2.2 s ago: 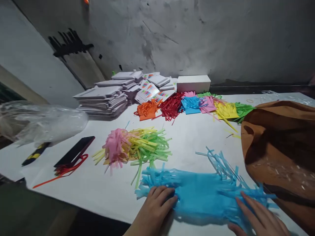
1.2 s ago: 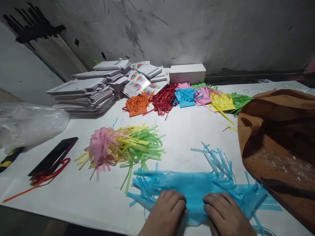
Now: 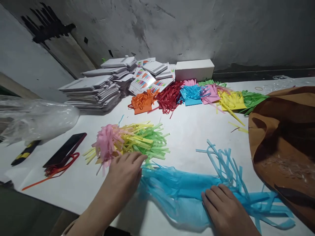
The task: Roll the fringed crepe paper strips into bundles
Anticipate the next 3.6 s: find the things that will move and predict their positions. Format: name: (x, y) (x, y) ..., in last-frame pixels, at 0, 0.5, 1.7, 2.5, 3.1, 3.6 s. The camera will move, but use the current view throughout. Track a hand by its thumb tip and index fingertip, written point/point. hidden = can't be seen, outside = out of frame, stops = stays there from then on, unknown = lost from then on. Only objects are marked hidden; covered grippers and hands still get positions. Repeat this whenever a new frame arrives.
blue fringed crepe paper strip: (193, 185) (198, 187) (195, 189) (194, 188) (193, 188) (199, 188)
left hand: (139, 170)/(151, 164) (189, 196)/(189, 199) (185, 190)/(185, 197) (186, 189)/(187, 192) (186, 188)/(187, 193) (186, 184)/(187, 186)
right hand: (209, 202)/(200, 197) (213, 202)/(203, 197) (212, 203)/(201, 196) (200, 192)/(198, 201) (206, 192)/(200, 199) (213, 182)/(210, 190)

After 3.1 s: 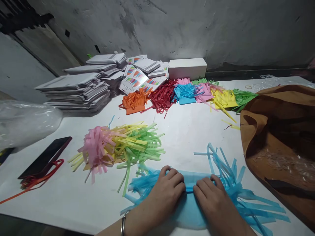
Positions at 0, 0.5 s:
blue fringed crepe paper strip: (190, 188) (196, 187)
left hand: (183, 189)/(184, 193) (182, 184)/(183, 186)
right hand: (203, 191)/(197, 198) (209, 180)/(206, 188)

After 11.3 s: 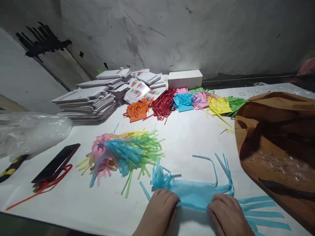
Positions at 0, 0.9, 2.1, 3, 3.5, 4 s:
blue fringed crepe paper strip: (196, 195) (188, 189) (189, 196) (196, 200) (188, 201) (193, 200)
left hand: (173, 204)/(180, 205) (174, 178)/(180, 174) (181, 195)/(184, 198) (180, 197)/(185, 200) (185, 202)/(186, 205) (183, 198)/(185, 203)
right hand: (212, 209)/(208, 213) (205, 204)/(194, 197) (199, 201)/(191, 203) (208, 197)/(202, 194) (194, 200)/(191, 210) (207, 196)/(203, 200)

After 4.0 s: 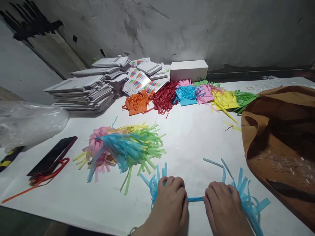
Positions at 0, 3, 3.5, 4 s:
small clear plastic clip: hidden hidden (308, 166) outside
left hand: (185, 197)/(187, 202) (287, 165)/(289, 170) outside/(297, 163) outside

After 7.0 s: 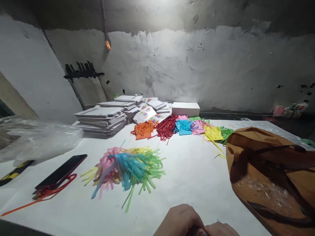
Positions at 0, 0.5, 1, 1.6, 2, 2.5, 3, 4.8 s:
blue fringed crepe paper strip: hidden (136, 182) (126, 176) (126, 176) hidden hidden hidden hidden
left hand: (204, 231)/(202, 235) (119, 158)/(121, 158) (155, 129)/(154, 130) (160, 131)/(160, 131) (160, 130)/(160, 132) (161, 130)/(162, 131) stops

